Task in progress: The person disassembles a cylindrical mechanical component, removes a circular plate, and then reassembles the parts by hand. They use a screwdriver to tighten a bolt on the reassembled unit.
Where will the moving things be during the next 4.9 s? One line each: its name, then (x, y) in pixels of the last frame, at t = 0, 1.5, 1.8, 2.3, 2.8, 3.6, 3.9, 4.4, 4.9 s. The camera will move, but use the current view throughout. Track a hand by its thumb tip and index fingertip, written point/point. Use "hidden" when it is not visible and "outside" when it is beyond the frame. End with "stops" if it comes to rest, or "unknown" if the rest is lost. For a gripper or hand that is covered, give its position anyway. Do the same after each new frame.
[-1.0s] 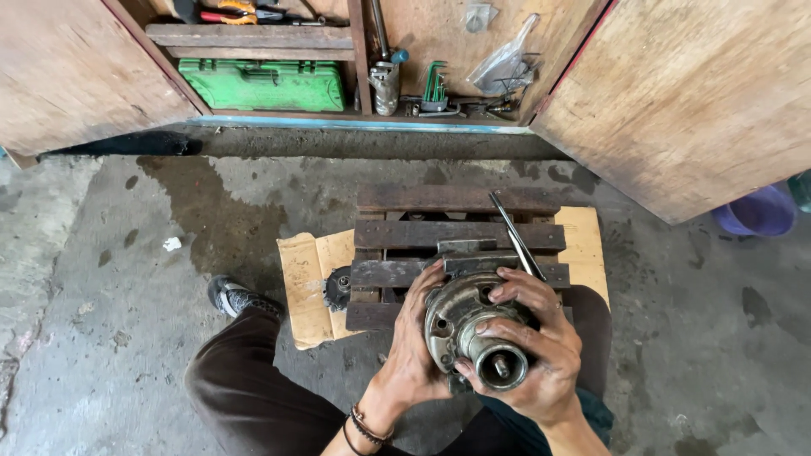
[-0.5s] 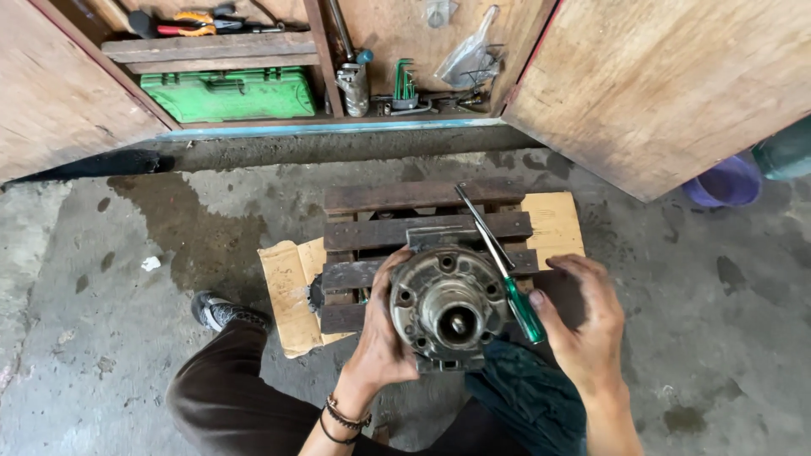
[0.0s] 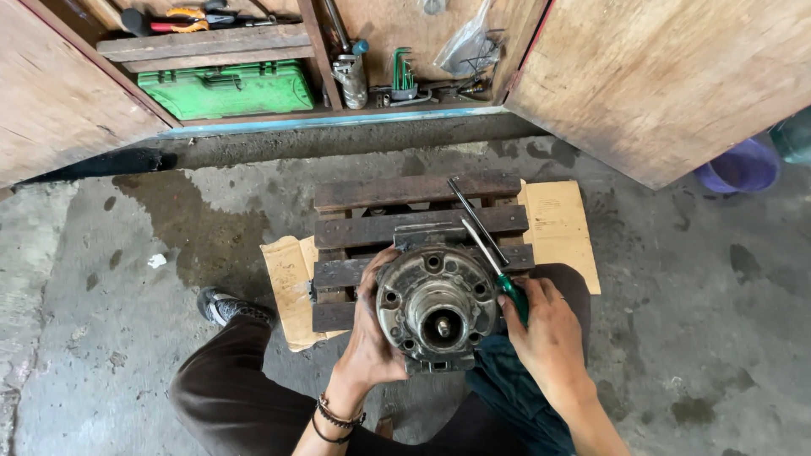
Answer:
cylindrical metal mechanical component: (436, 308) (438, 292) (436, 285) (438, 283) (435, 279) (423, 265) (415, 259) (421, 262) (425, 261)
green-handled screwdriver: (503, 279) (492, 338) hidden hidden hidden hidden hidden hidden (566, 192)
left hand: (434, 342)/(389, 264) (428, 328)/(398, 260) (439, 327)/(395, 254) (433, 319)/(393, 252) (441, 322)/(392, 250) (453, 331)/(386, 247) (459, 334)/(379, 244) (453, 325)/(377, 241) (457, 335)/(382, 240)
right hand: (505, 302)/(518, 284) (538, 365)/(584, 389) (517, 368)/(526, 352) (515, 342)/(531, 342) (519, 344)/(534, 357) (463, 385)/(484, 386) (457, 399)/(481, 393) (510, 291)/(525, 317) (596, 183)/(618, 184)

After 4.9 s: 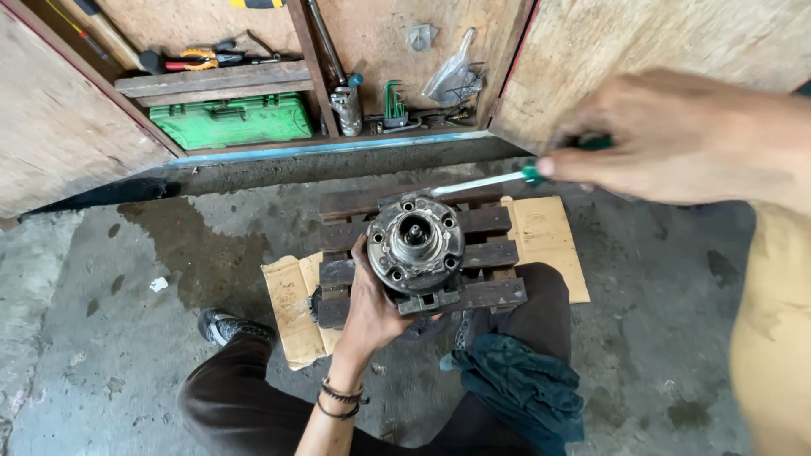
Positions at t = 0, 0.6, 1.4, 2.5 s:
cylindrical metal mechanical component: (416, 247) (421, 252) (418, 253) (425, 261)
green-handled screwdriver: (530, 174) (490, 106) (488, 134) (500, 139)
left hand: (446, 314)/(378, 228) (452, 286)/(409, 224) (446, 278)/(414, 227) (440, 275)/(424, 236)
right hand: (555, 166)/(576, 170) (499, 80)/(483, 111) (487, 114)/(491, 137) (491, 126)/(495, 147)

